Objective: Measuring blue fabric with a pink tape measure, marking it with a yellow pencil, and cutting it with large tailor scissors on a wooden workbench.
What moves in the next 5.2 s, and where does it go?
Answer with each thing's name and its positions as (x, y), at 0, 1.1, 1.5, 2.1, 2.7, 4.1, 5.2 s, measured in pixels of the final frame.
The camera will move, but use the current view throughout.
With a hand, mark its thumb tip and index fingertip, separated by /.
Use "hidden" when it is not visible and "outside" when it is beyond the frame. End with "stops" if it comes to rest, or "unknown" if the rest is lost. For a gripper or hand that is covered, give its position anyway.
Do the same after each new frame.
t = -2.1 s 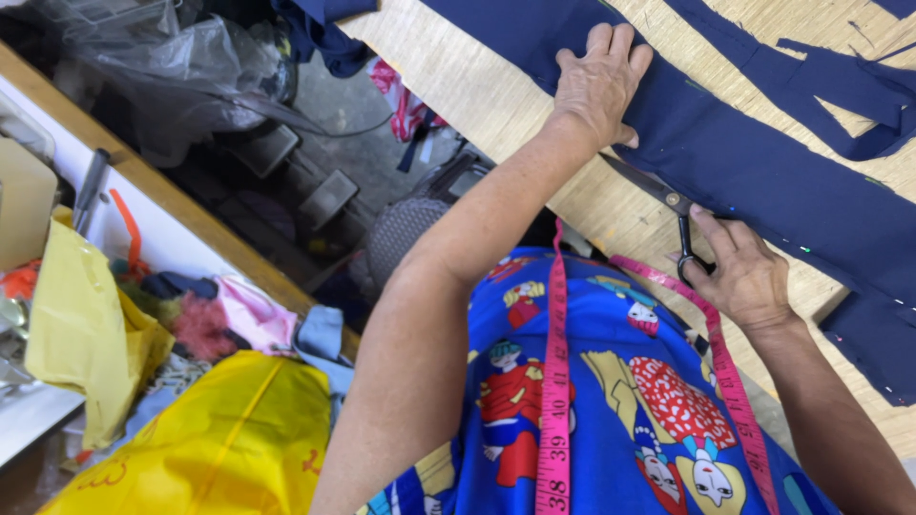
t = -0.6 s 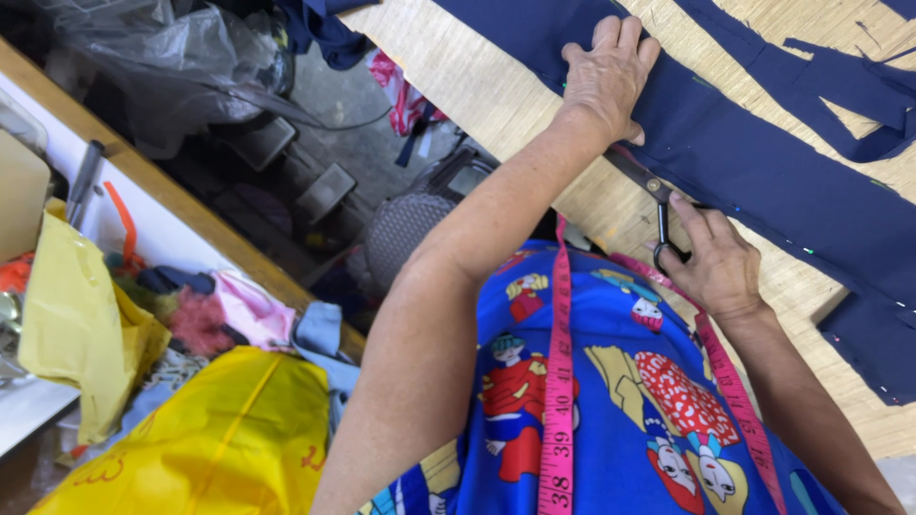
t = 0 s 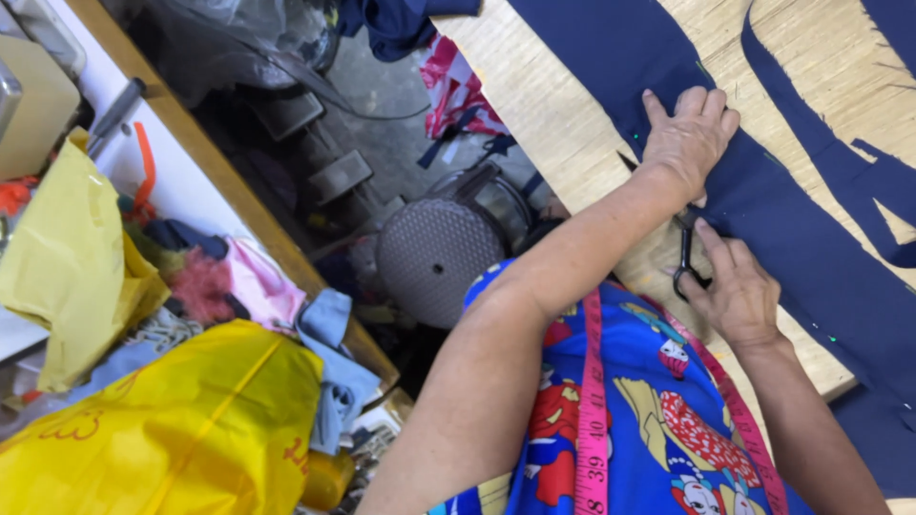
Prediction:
black tailor scissors: (686, 219) (726, 269) (731, 269) (727, 266) (727, 259) (754, 272) (692, 203)
long pinned navy fabric panel: (744, 193) (797, 232) (797, 232) (788, 223) (786, 221) (815, 246) (806, 250)
left hand: (702, 201)/(725, 111) (741, 233)/(780, 202) (782, 222)/(831, 179) (727, 207)/(749, 159) (725, 205)/(762, 148) (774, 210)/(793, 200) (778, 202)/(797, 193)
right hand: (684, 271)/(704, 220) (737, 328)/(748, 286) (742, 323)/(752, 282) (735, 321)/(749, 279) (734, 311)/(751, 270) (750, 330)/(775, 289) (700, 274)/(730, 244)

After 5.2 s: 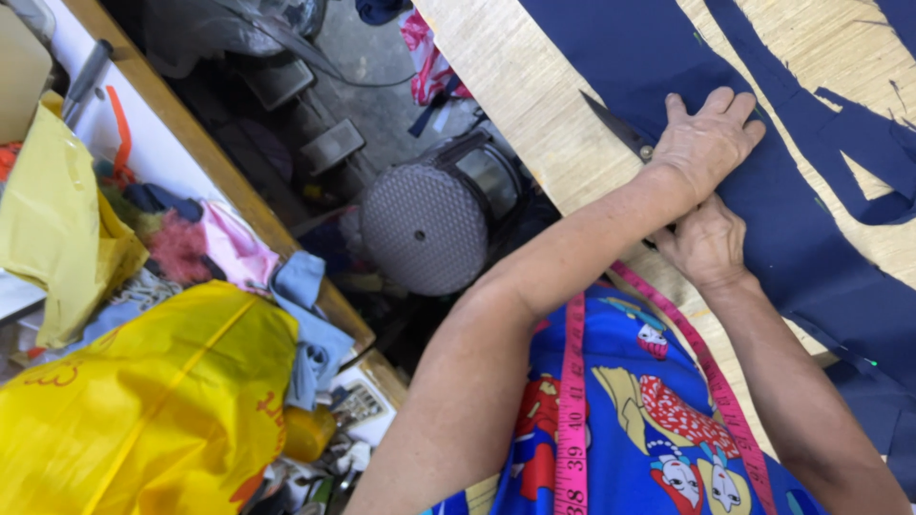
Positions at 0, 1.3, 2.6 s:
black tailor scissors: (644, 150) (661, 160) (663, 183)
long pinned navy fabric panel: (751, 193) (733, 142) (745, 145)
left hand: (724, 143)/(747, 134) (658, 138)/(687, 62) (679, 148)/(705, 38)
right hand: (651, 224)/(682, 192) (669, 219)/(676, 168) (655, 245)/(686, 195)

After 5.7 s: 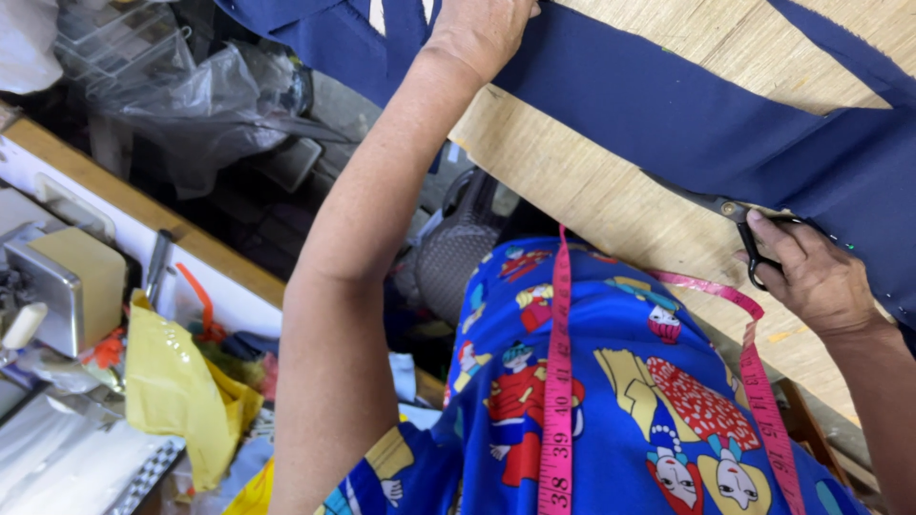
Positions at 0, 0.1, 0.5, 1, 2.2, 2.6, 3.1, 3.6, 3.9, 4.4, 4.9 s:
black tailor scissors: (728, 209) (729, 208) (726, 209) (726, 209) (701, 226) (745, 238) (721, 196) (729, 207) (693, 193) (671, 181) (653, 175)
long pinned navy fabric panel: hidden (770, 154) (793, 164) (811, 166) (792, 160) (801, 159) (799, 155) (796, 149) (785, 144) (770, 140) (765, 141)
right hand: (763, 263)/(756, 217) (762, 264)/(756, 217) (759, 261)/(755, 217) (744, 265)/(756, 217) (726, 279)/(733, 229) (758, 292)/(775, 246) (726, 255)/(752, 204) (741, 262)/(760, 213) (704, 241)/(720, 193) (703, 233)/(698, 187) (661, 220)/(669, 173)

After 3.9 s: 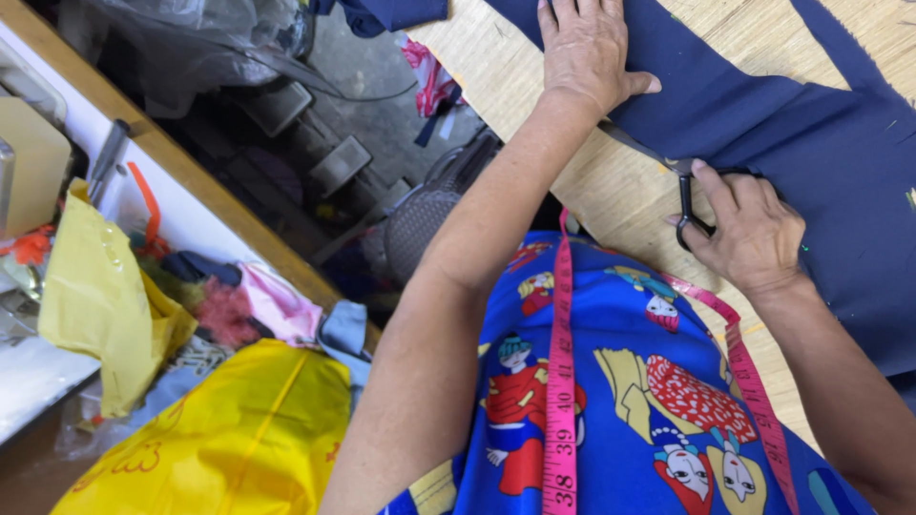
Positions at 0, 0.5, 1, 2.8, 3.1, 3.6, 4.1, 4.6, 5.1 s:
black tailor scissors: (674, 164) (655, 154) (640, 142) (637, 140) (634, 138) (625, 129) (603, 114) (569, 77) (543, 89)
long pinned navy fabric panel: (766, 129) (753, 124) (749, 116) hidden (739, 103) (739, 109) (722, 106) (703, 94) (675, 73)
left hand: (661, 91)/outside (661, 89)/outside (641, 53)/outside unknown
right hand: (676, 215)/(699, 166) (676, 212)/(679, 161) (639, 189)/(656, 140) (640, 189)/(658, 142) (648, 192)/(657, 139) (649, 184)/(651, 133) (622, 166)/(624, 121) (597, 134)/(590, 85) (552, 107)/(552, 55)

